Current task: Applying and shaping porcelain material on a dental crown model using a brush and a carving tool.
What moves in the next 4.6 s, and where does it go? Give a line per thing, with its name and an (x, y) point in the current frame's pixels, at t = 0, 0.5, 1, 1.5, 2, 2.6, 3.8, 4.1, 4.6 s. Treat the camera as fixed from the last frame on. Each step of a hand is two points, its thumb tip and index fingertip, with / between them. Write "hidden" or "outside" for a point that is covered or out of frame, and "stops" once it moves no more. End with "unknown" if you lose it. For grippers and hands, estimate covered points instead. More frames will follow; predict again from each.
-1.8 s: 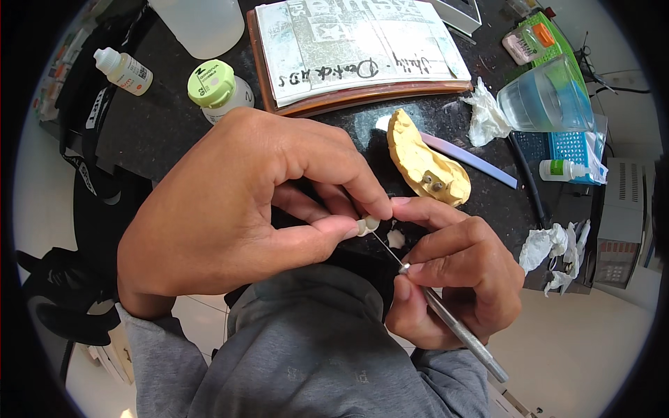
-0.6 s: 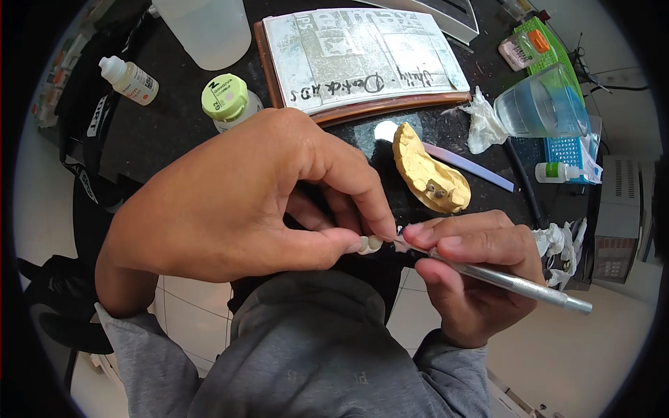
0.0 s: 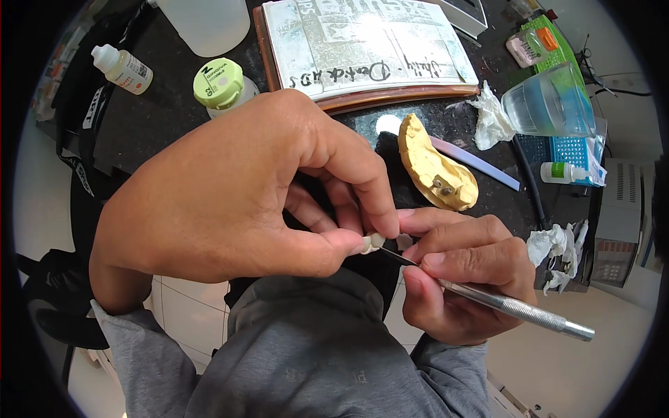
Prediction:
silver carving knife: (489, 299) (488, 299) (486, 298) (519, 315) (422, 294) (490, 291) (479, 309) stops
right hand: (382, 270)/(421, 260) (378, 270)/(416, 263) (378, 267)/(416, 255) (446, 332)/(501, 288) (394, 265)/(421, 251) (407, 265)/(441, 246) (404, 280)/(424, 268) stops

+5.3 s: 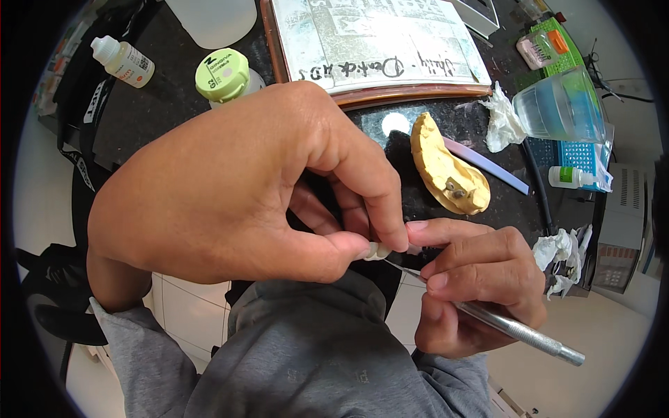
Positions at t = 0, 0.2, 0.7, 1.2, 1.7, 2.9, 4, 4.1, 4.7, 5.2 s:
silver carving knife: (487, 316) (485, 316) (485, 317) (486, 314) (491, 318) (511, 288) (492, 306) stops
left hand: (347, 253)/(389, 244) (346, 254)/(387, 245) (345, 255)/(387, 243) (347, 252)/(387, 242) (346, 254)/(386, 245) (340, 243)/(379, 241) (333, 246)/(377, 251) (334, 244)/(377, 249) (336, 248)/(381, 254) (336, 247)/(381, 255)
right hand: (414, 295)/(435, 279) (412, 290)/(433, 277) (407, 280)/(427, 272) (409, 278)/(429, 269) (414, 281)/(436, 273) (442, 265)/(473, 245) (397, 284)/(426, 270) stops

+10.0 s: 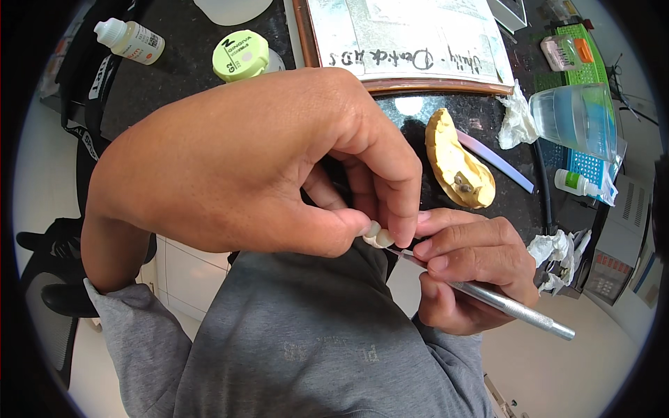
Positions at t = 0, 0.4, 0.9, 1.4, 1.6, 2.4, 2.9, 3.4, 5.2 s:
white dental crown: hidden hidden (376, 246) (344, 218) (337, 200) (347, 203) (346, 199) (344, 199) (351, 207)
silver carving knife: (484, 295) (487, 295) (568, 294) (619, 283) (574, 232) (533, 168) stops
dark blue porcelain brush: (544, 188) (544, 188) (544, 188) (544, 188) (544, 188) (544, 188) (611, 303) (444, 303) (401, 306)
right hand: (405, 268)/(431, 259) (410, 268)/(437, 260) (466, 291)/(508, 270) (537, 258)/(568, 228) (534, 253)/(549, 224) (550, 201)/(555, 180) (600, 294)/(609, 293) (402, 307)/(432, 286) (345, 283)/(386, 275)

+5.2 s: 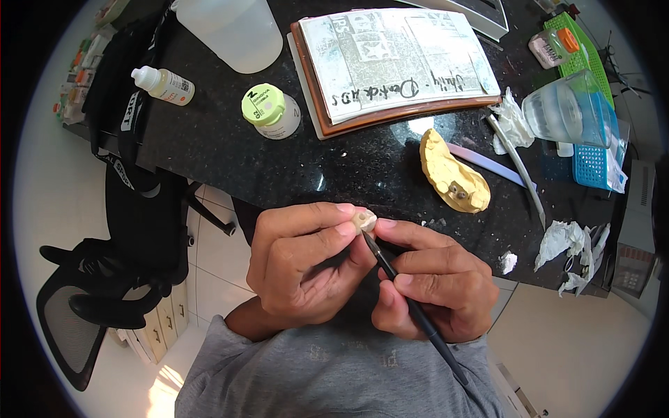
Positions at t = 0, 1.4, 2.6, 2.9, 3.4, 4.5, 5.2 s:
white dental crown: (364, 220) (357, 219) (390, 243) (388, 246) (389, 248) stops
dark blue porcelain brush: (417, 310) (403, 341) (505, 275) (492, 272) (486, 275) (481, 277) (501, 289)
left hand: (372, 230)/(351, 222) (357, 230)/(343, 201) (379, 252)/(404, 236) (377, 252)/(402, 242) (378, 253)/(402, 243) (375, 254)/(395, 243) (379, 257)/(392, 243)
right hand: (361, 286)/(394, 276) (378, 334)/(364, 317) (455, 257)/(479, 234) (440, 262)/(461, 243) (427, 261)/(450, 244) (430, 277)/(454, 254) (425, 266)/(445, 257)

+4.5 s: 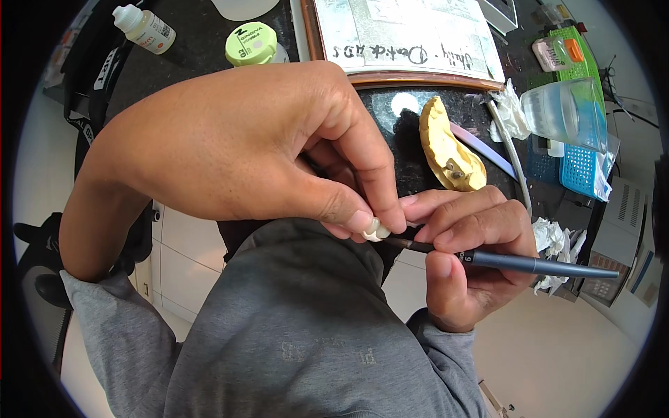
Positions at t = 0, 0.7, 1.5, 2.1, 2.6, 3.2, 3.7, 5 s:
white dental crown: (375, 230) (374, 232) (368, 220) (368, 212) (371, 206) (377, 209) (376, 209) (380, 216)
dark blue porcelain brush: (502, 261) (505, 274) (493, 280) (488, 298) (477, 293) (470, 293) (472, 292) (448, 292)
left hand: (360, 232)/(382, 222) (366, 236)/(379, 221) (361, 232)/(375, 210) (363, 222)/(376, 196) (363, 210)/(374, 191) (375, 214)/(378, 188) (369, 215)/(374, 188) (362, 216)/(390, 201)
right hand: (425, 262)/(449, 238) (417, 250)/(440, 241) (443, 248)/(462, 227) (450, 276)/(466, 253) (441, 269)/(462, 258) (430, 275)/(453, 263) (430, 276)/(454, 263) (415, 302)/(448, 282)

